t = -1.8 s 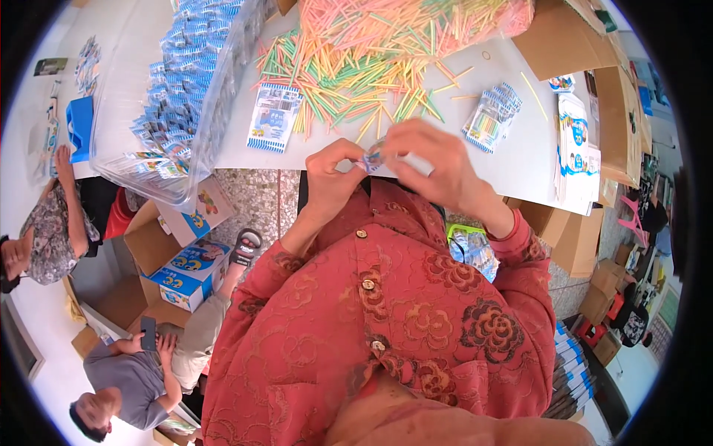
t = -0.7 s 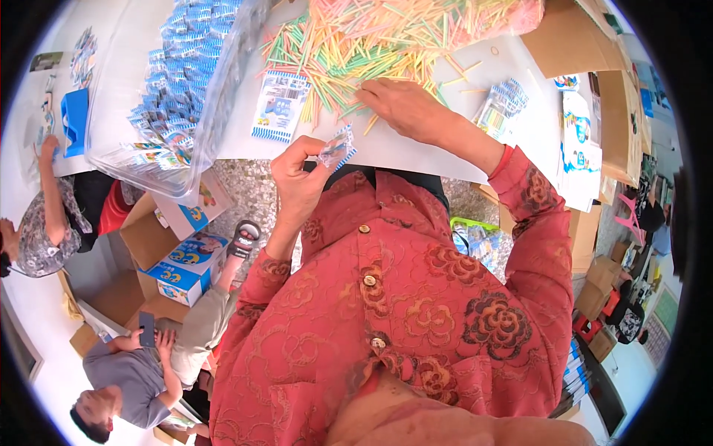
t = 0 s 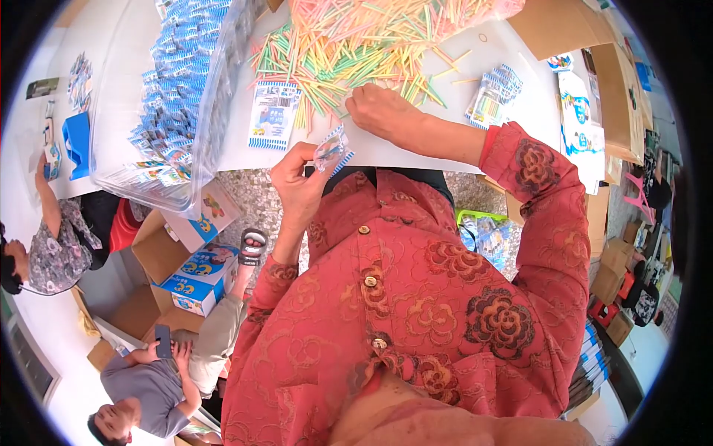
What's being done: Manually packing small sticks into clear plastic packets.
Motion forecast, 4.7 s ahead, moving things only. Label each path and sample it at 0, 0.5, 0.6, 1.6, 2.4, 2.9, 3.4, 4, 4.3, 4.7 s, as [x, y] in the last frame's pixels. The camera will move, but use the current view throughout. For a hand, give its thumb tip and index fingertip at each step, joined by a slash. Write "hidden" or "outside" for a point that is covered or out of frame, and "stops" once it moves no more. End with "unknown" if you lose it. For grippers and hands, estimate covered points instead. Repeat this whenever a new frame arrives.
clear packet with blue striped edges: [332, 151] [337, 150] [340, 150] [392, 129] [393, 131] [411, 117] [423, 110] [414, 107] [425, 111] [420, 124]
bunch of pastel sticks: [348, 113] hidden hidden [413, 88] [412, 109] [398, 101] [382, 103] [380, 112] [386, 111] [389, 123]
left hand: [331, 156]/[325, 155] [335, 155]/[328, 151] [336, 154]/[329, 151] [370, 138]/[364, 135] [378, 138]/[370, 135] [375, 128]/[369, 122] [378, 124]/[375, 114] [364, 113]/[372, 115] [364, 121]/[369, 113] [374, 138]/[373, 113]
right hand: [365, 113]/[362, 105] [371, 115]/[368, 111] [373, 113]/[370, 110] [401, 95]/[400, 94] [402, 114]/[397, 104] [404, 103]/[394, 89] [395, 112]/[374, 81] [404, 97]/[394, 89] [412, 113]/[400, 99] [415, 123]/[407, 115]

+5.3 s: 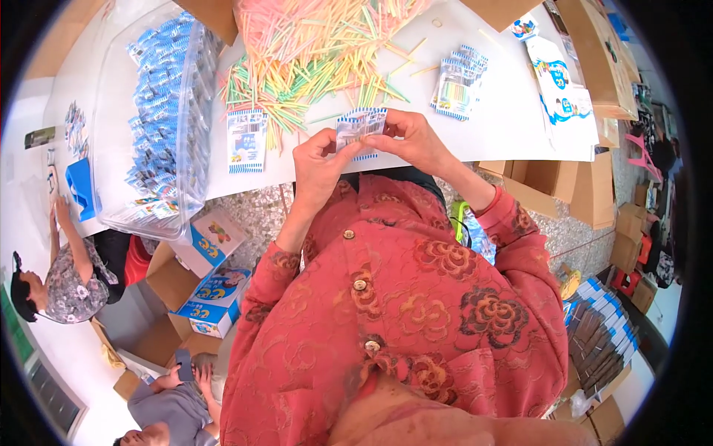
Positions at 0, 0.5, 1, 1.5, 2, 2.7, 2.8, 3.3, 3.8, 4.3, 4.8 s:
clear packet with blue striped edges: [361, 132] [447, 102] [452, 98] [449, 89] stops
clear packet with blue striped edges: [246, 139] [246, 139] [246, 139] [239, 137] [241, 137] [256, 139] [247, 145] [261, 144] [283, 136] [265, 142] [303, 154]
bunch of pastel sticks: [360, 137] [448, 104] [453, 100] hidden hidden hidden hidden hidden hidden hidden hidden
left hand: [353, 145]/[351, 139] [256, 142]/[243, 131] [247, 143]/[223, 138] [250, 140]/[228, 137] [253, 136]/[241, 137] [277, 142]/[272, 140] [273, 147]/[270, 145] [277, 145]/[279, 139] [294, 135]/[295, 137] [280, 142]/[278, 145] [319, 155]/[316, 137]
right hand: [368, 141]/[360, 131] [454, 105]/[457, 105] [462, 98]/[471, 88] [403, 103]/[395, 95] [282, 125]/[264, 111] [271, 116]/[275, 111] [266, 121]/[271, 114] [311, 91]/[286, 71] [214, 118]/[181, 114] [289, 78]/[268, 62] [309, 126]/[288, 97]

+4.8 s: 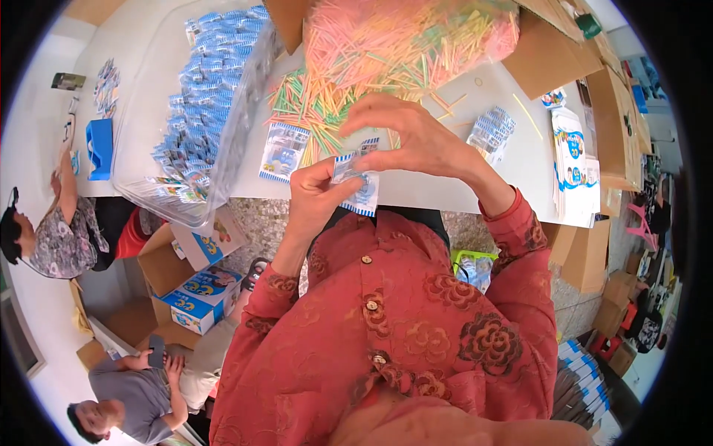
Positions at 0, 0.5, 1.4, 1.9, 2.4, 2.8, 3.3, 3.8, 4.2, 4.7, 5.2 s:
clear packet with blue striped edges: [358, 178] [368, 168] [369, 183] [360, 182] [362, 185] [354, 183] [346, 180] [348, 171] [352, 170] [373, 169] [384, 170]
bunch of pastel sticks: hidden hidden hidden hidden [397, 136] [383, 131] [384, 130] [428, 108] [420, 121] [456, 114] [434, 126]
left hand: [358, 181]/[359, 164] [364, 178]/[362, 176] [363, 191]/[357, 192] [358, 190]/[351, 191] [360, 194]/[353, 194] [355, 192]/[346, 193] [348, 188]/[336, 192] [350, 180]/[339, 182] [353, 178]/[341, 180] [372, 178]/[367, 173] [377, 177]/[374, 171]
right hand: [361, 154]/[349, 122] [375, 163]/[371, 151] [404, 180]/[397, 167] [428, 143]/[403, 120] [409, 144]/[397, 136] [392, 141]/[393, 137] [396, 135]/[393, 129] [417, 114]/[418, 110] [416, 121]/[419, 115] [442, 123]/[435, 113] [423, 131]/[413, 121]

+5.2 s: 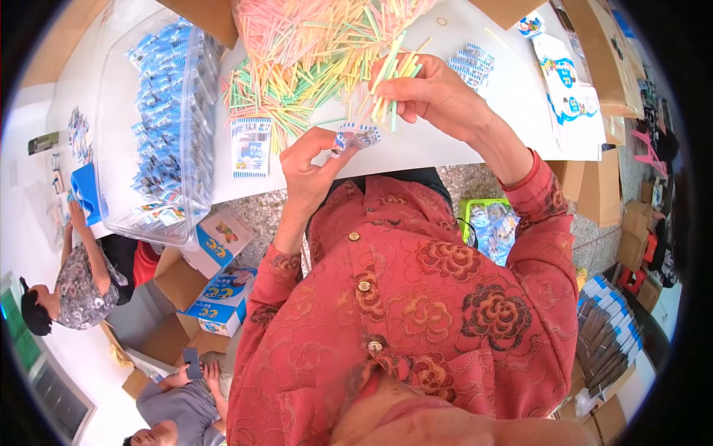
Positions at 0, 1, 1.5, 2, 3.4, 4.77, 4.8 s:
clear packet with blue striped edges: [355, 139] [349, 131] [338, 109] [326, 73] [301, 83] [448, 97] [448, 99]
bunch of pastel sticks: [391, 80] [369, 93] [354, 73] [338, 51] [325, 89] [458, 100] [457, 100]
left hand: [349, 148]/[343, 143] [352, 140]/[346, 132] [346, 116]/[343, 106] [337, 80]/[337, 72] [299, 71]/[320, 67] [311, 155]/[306, 153] [311, 151]/[306, 150]
right hand: [379, 89]/[366, 81] [358, 115]/[352, 106] [351, 93]/[346, 83] [330, 56]/[324, 43] [337, 82]/[325, 59] [466, 95]/[478, 76] [471, 94]/[483, 75]

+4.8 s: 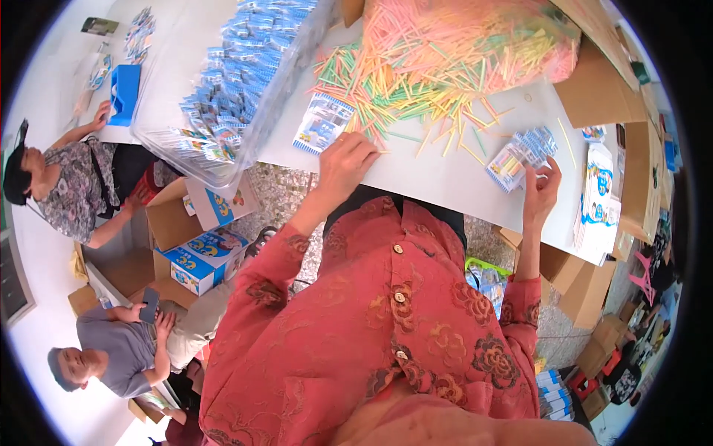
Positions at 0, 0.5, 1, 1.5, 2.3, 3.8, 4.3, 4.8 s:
clear packet with blue striped edges: [323, 124] [323, 124] [324, 115] [320, 120] [341, 143] [332, 179] stops
left hand: [372, 156]/[370, 153] [329, 127]/[306, 107] [323, 124]/[302, 104] [315, 119]/[309, 117] [342, 146]/[334, 144] [334, 188]/[330, 184] unknown
right hand: [523, 167]/[539, 156] [473, 167]/[474, 155] [363, 128]/[355, 108] [332, 109]/[330, 95] [353, 135]/[351, 121] [397, 130]/[362, 120] [377, 132]/[370, 126] [377, 134]/[376, 130]

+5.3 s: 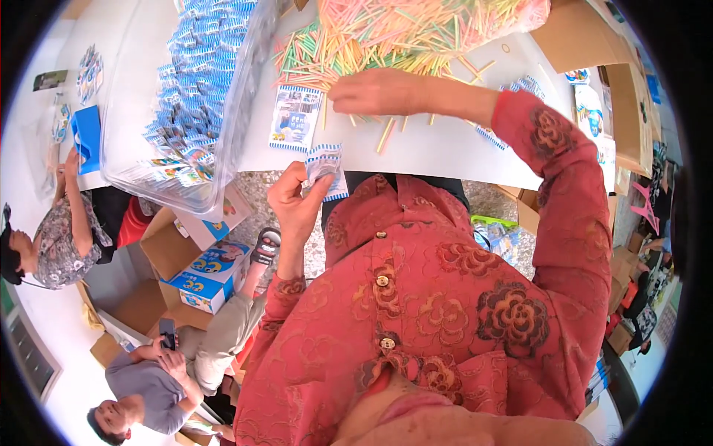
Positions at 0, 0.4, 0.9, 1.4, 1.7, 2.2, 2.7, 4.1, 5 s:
clear packet with blue striped edges: [325, 172] [347, 165] [378, 148] [402, 140] [394, 131] [407, 117] [400, 104] [340, 116] [373, 114]
bunch of pastel sticks: hidden [419, 82] [459, 82] [456, 102] [447, 107] [431, 107] [401, 101] [341, 113] [373, 113]
single pale yellow stick: hidden hidden hidden hidden hidden hidden [423, 134] [371, 119] [425, 80]
left hand: [326, 178]/[320, 177] [346, 171]/[339, 168] [374, 157]/[368, 150] [394, 148]/[389, 141] [392, 140]/[390, 132] [398, 130]/[397, 121] [399, 112]/[395, 101] [341, 125]/[334, 120] [368, 125]/[367, 112]
right hand: [355, 111]/[350, 109] [406, 91]/[405, 90] [437, 94]/[436, 89] [438, 118]/[438, 113] [430, 121]/[431, 111] [432, 101]/[420, 92] [411, 82]/[391, 60] [384, 149]/[379, 140] [418, 87]/[411, 76]

